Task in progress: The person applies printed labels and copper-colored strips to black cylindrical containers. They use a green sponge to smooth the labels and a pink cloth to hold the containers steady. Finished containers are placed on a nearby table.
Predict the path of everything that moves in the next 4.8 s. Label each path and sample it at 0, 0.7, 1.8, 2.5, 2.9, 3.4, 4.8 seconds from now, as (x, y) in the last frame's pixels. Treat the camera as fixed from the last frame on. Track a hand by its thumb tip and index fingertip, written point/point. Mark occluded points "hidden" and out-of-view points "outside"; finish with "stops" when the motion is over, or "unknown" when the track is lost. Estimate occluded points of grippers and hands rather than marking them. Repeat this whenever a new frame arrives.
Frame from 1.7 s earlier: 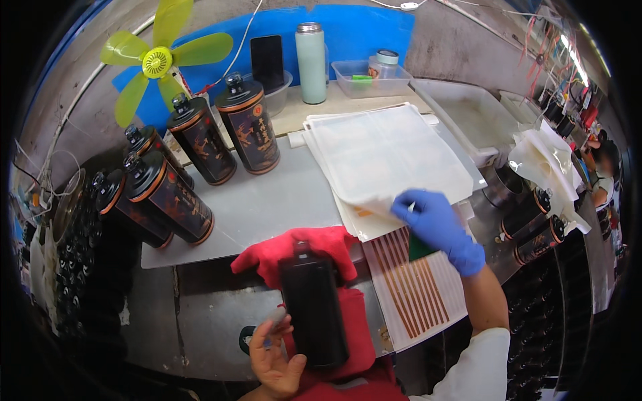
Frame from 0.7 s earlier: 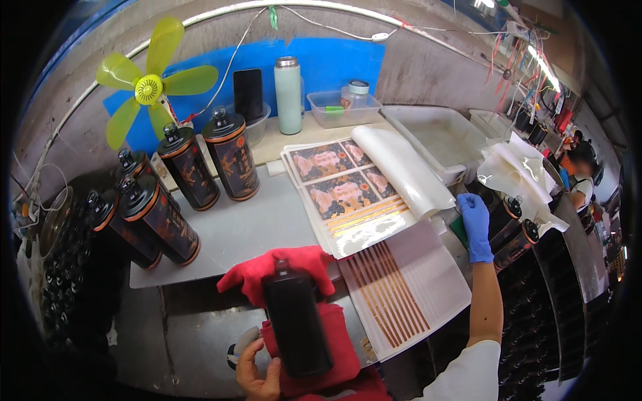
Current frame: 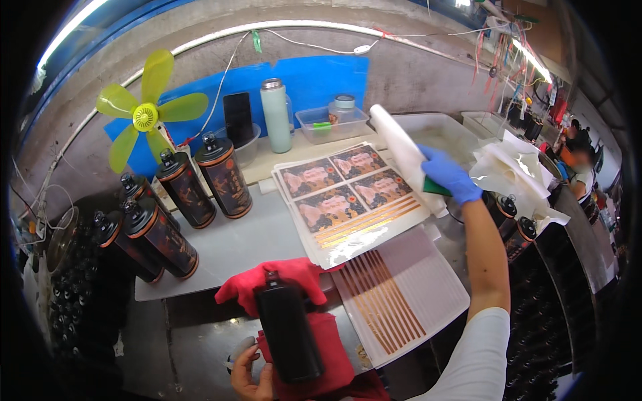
white cover sheet: (403, 155) (510, 139) (501, 174) stops
printed decorative label: (380, 189) (380, 189) (382, 184) (323, 279) (305, 375) (282, 339) (280, 332)
green scraper: (435, 186) (537, 184) (409, 192) (398, 287) (379, 386) (336, 331) (329, 323)
left hand: (268, 365)/(255, 346) (263, 357)/(250, 340) (324, 390)/(280, 343) (318, 369)/(307, 337) (288, 399)/(274, 346) (256, 318)/(254, 311) (251, 311)/(250, 309)
right hand: (424, 166)/(414, 148) (537, 154)/(532, 156) (400, 168)/(405, 166) (361, 256)/(350, 240) (341, 373)/(313, 355) (297, 312)/(293, 300) (302, 297)/(305, 298)

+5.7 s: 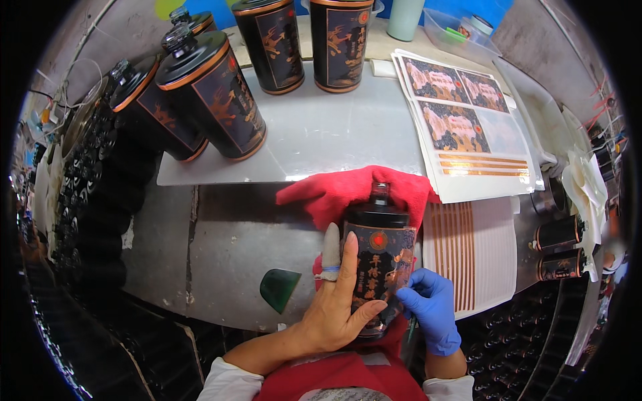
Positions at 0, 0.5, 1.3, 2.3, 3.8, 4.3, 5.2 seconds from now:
green scraper: (411, 331) (413, 325) (419, 322) (415, 328) hidden (403, 315) (437, 271)
left hand: (382, 305)/(347, 239) (384, 292)/(352, 225) (362, 290)/(346, 228) (357, 295)/(336, 237) (370, 274)/(343, 211) (368, 275)/(349, 210) (315, 278)/(297, 239)
right hand: (394, 292)/(400, 287) (401, 282)/(406, 286) (417, 278)/(406, 283) (394, 301)/(395, 297) (390, 287)/(417, 216) (391, 293)/(414, 212) (456, 252)/(446, 239)

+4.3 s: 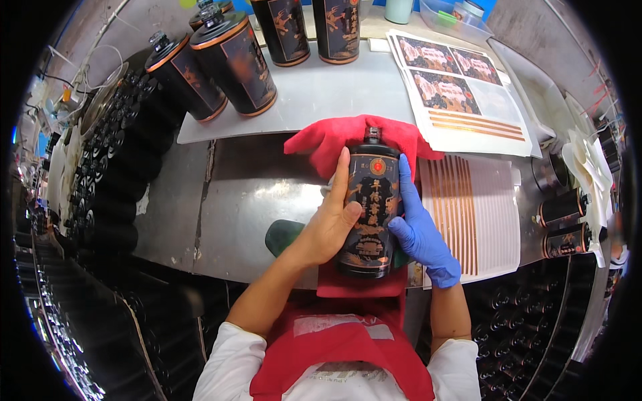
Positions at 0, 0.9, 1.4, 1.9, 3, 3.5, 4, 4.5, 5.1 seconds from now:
green scraper: (400, 257) (436, 229) (397, 114) (402, 249) (407, 223) (407, 229) (402, 198) (388, 236) (386, 216)
green scraper: (283, 237) (287, 238) (289, 239) (322, 214) (327, 221) (329, 230) (311, 222) (280, 228) (280, 228)
left hand: (362, 204)/(346, 154) (316, 221)/(301, 187) (295, 244)/(282, 225) (329, 199)/(317, 185) (327, 204)/(319, 196) (332, 217)/(322, 206) (311, 212)/(303, 204) (312, 250)/(294, 204) (358, 263)/(337, 215)
right hand: (386, 226)/(407, 160) (454, 208)/(444, 198) (398, 131)/(391, 111) (394, 247)/(407, 225) (410, 209)/(414, 197) (409, 220)/(423, 203) (404, 190)/(419, 177) (393, 240)/(398, 225) (387, 233)/(394, 214)

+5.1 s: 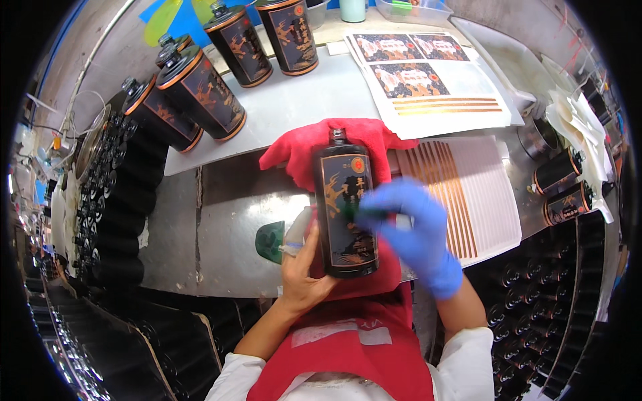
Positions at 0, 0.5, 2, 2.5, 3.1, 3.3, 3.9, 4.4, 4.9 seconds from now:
green scraper: (359, 213) (383, 165) (483, 258) (479, 282) (474, 286) (472, 287) (483, 333) (485, 301) (485, 289)
copper-colored strip: (464, 198) (464, 198) (464, 198) (464, 198) (464, 198) (466, 206) (482, 255) (476, 239) (488, 254)
left hand: (347, 263)/(318, 219) (354, 266)/(326, 225) (365, 273)/(321, 206) (358, 274)/(316, 205) (357, 275)/(316, 206) (358, 274)/(315, 205) (356, 275)/(314, 205) (349, 271)/(309, 205) (353, 273)/(315, 208)
right hand: (364, 229)/(366, 209) (376, 189)/(384, 175) (483, 226)/(492, 232) (482, 249)/(494, 257) (479, 252)/(486, 255) (476, 257)/(486, 255) (489, 303)/(490, 298) (496, 264)/(494, 265) (486, 272)/(482, 271)

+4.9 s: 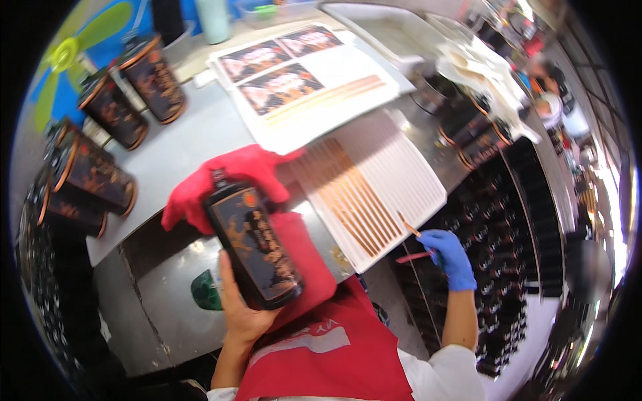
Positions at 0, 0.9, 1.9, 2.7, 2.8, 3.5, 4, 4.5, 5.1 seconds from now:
black cylindrical bottle: (253, 244) (235, 253) (251, 240) (251, 240) (251, 240) (260, 240) (265, 251) (264, 250) (263, 245)
printed decorative label: (258, 244) (245, 235) (264, 241) (264, 241) (264, 241) (272, 237) (266, 261) (266, 260) (261, 249)
green scraper: (426, 257) (371, 225) (327, 190) (324, 190) (324, 191) (323, 191) (327, 204) (303, 179) (305, 182)
copper-colored strip: (413, 231) (297, 231) (258, 195) (256, 198) (258, 197) (253, 198) (245, 206) (249, 201) (259, 200)
left hand: (290, 295)/(228, 251) (219, 261)/(229, 222) (218, 205)/(216, 208) (216, 204)/(203, 203) (218, 201)/(205, 204) (324, 302)/(285, 252) (291, 304)/(238, 268) (293, 301)/(240, 264) (301, 290)/(305, 268)
right hand: (421, 240)/(418, 239) (312, 230)/(295, 217) (278, 178)/(281, 179) (277, 179)/(280, 180) (278, 180)/(279, 181) (274, 178)/(278, 182) (274, 199)/(271, 186) (281, 183)/(282, 173) (302, 173)/(297, 164)

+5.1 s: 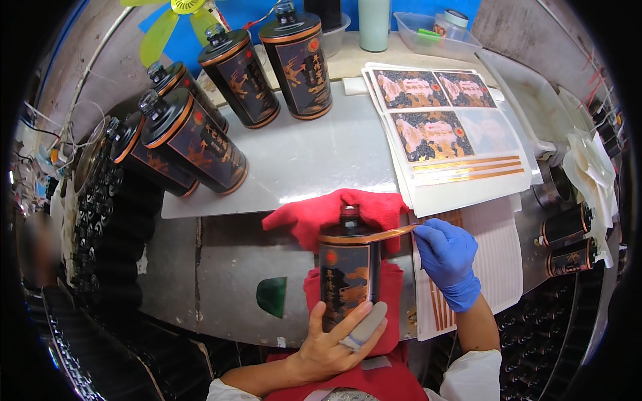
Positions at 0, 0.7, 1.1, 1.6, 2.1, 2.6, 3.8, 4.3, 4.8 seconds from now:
printed decorative label: (345, 283) hidden hidden hidden hidden hidden hidden hidden (376, 279)
green scraper: (423, 250) (422, 251) (422, 289) (427, 295) (430, 290) (414, 283) (401, 290) (409, 312) (398, 319)
copper-colored strip: (366, 239) (358, 236) (367, 236) (360, 239) (370, 241) (361, 237) (370, 238) (346, 239) (351, 240)
left hand: (366, 339)/(380, 323) (357, 300)/(308, 242) (356, 299)/(323, 246) (359, 298)/(307, 236) (361, 297)/(329, 240) (394, 317)/(392, 263) (375, 304)/(377, 264) (356, 304)/(327, 249) (330, 246)/(300, 206)
right hand: (420, 235)/(421, 226) (402, 239)/(406, 218) (416, 235)/(407, 223) (411, 243)/(424, 227) (418, 239)/(427, 225) (401, 232)/(404, 216) (389, 235)/(392, 221) (393, 261)/(392, 248) (378, 277)/(375, 268)

